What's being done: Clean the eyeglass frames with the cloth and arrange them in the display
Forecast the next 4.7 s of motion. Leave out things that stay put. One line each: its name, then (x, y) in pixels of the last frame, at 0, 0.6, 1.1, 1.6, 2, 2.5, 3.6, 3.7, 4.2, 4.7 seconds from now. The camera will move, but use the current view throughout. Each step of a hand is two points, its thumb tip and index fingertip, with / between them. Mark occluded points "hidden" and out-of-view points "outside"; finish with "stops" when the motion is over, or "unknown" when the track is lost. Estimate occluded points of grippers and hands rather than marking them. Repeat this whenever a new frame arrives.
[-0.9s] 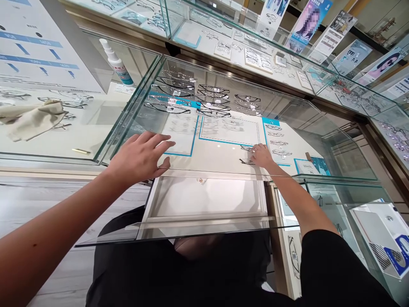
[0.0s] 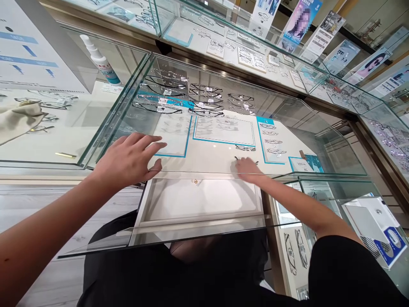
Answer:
bunch of thin wire eyeglasses: (241, 105) (241, 105) (242, 108) (216, 214) (230, 155) hidden (242, 137) stops
right hand: (241, 174)/(239, 173) (241, 110)/(244, 110) (245, 113)/(246, 117) (228, 212)/(229, 217) (235, 158)/(233, 159) unknown

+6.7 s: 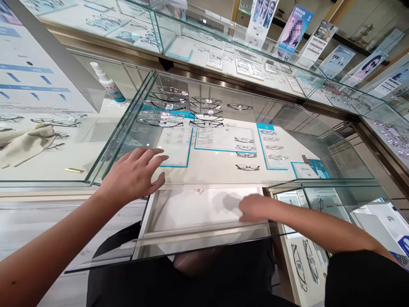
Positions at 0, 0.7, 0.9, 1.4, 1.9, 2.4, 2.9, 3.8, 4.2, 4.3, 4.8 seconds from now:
dark oval eyeglasses: (240, 107) (239, 106) (237, 109) (224, 206) (243, 141) (243, 132) stops
bunch of black-rimmed eyeglasses: (207, 121) (207, 121) (207, 121) (207, 121) (207, 121) (207, 121) (207, 121) (207, 121) (210, 120) (210, 121) (214, 141)
left hand: (164, 169)/(166, 157) (162, 171)/(169, 159) (162, 171)/(170, 159) (165, 171)/(168, 156) (163, 170)/(168, 157) (161, 172)/(167, 161) (161, 173)/(167, 161) (169, 171)/(175, 154) (207, 123)/(207, 120) (206, 123)/(206, 121) (206, 144)/(204, 145)
right hand: (240, 213)/(246, 209) (243, 113)/(240, 112) (246, 122)/(239, 114) (239, 219)/(228, 206) (239, 152)/(243, 141) (241, 135)/(244, 132) (240, 133)/(242, 134) (226, 180)/(226, 179) (260, 157)/(261, 148) stops

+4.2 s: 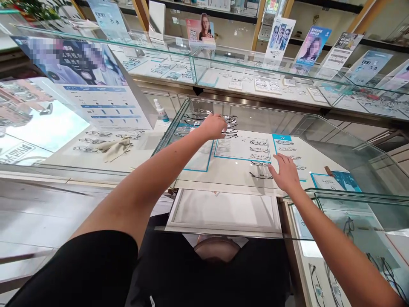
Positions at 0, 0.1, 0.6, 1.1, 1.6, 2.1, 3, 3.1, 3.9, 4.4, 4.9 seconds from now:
bunch of black-rimmed eyeglasses: (226, 133) (226, 133) (228, 149) (232, 197) (229, 165) stops
left hand: (223, 135)/(223, 133) (223, 135)/(223, 134) (221, 152)/(219, 153) (225, 196)/(225, 198) (227, 166)/(226, 168) (223, 171)/(224, 173) (227, 160)/(226, 163) (227, 159)/(226, 162) (225, 178)/(225, 176) unknown

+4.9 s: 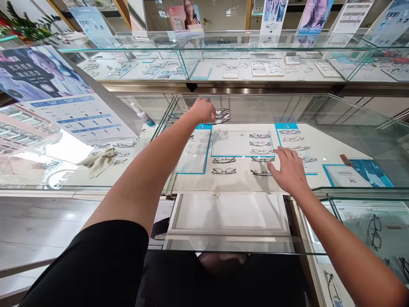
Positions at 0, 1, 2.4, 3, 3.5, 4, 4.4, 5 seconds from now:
bunch of dark metal eyeglasses: (219, 117) (230, 186) (226, 147) stops
dark slim eyeglasses: (220, 110) (220, 110) (220, 110) (220, 110) (220, 110) (220, 110) (218, 111) (223, 140)
left hand: (213, 120)/(212, 118) (224, 186)/(223, 189) (224, 152)/(224, 150) (227, 151)/(225, 147) (229, 152)/(227, 147) (245, 216)/(234, 220) (214, 116)/(214, 118) (217, 152)/(226, 146)

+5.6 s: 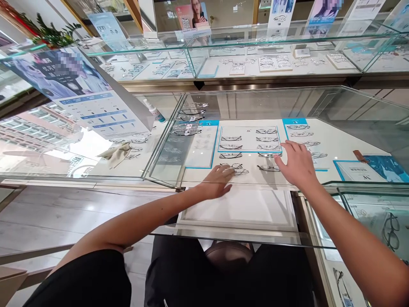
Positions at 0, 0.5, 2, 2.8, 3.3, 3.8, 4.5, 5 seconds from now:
dark slim eyeglasses: (236, 171) (229, 132) stops
bunch of thin-rimmed tagged eyeglasses: (187, 130) (187, 130) (187, 130) (189, 132) (195, 213) (205, 176) (201, 161) (199, 161)
left hand: (231, 186)/(237, 176) (233, 142)/(231, 133) (228, 214)/(225, 218) (185, 133)/(186, 134) (187, 212)/(185, 216) (201, 177)/(201, 179) (198, 162)/(199, 164) (200, 163)/(198, 162)

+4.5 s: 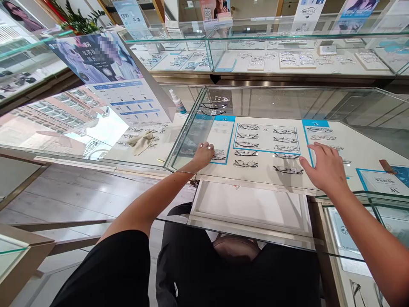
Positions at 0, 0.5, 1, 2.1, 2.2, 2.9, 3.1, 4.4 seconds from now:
bunch of dark tagged eyeglasses: (213, 107) (213, 107) (213, 107) (213, 107) (213, 107) (216, 107) (216, 107) (228, 172)
left hand: (213, 156)/(214, 158) (216, 158)/(213, 156) (219, 153)/(216, 149) (213, 183)/(210, 184) (215, 208)/(205, 210) (214, 111)/(211, 110) (214, 113)/(210, 111) (222, 172)/(221, 173)

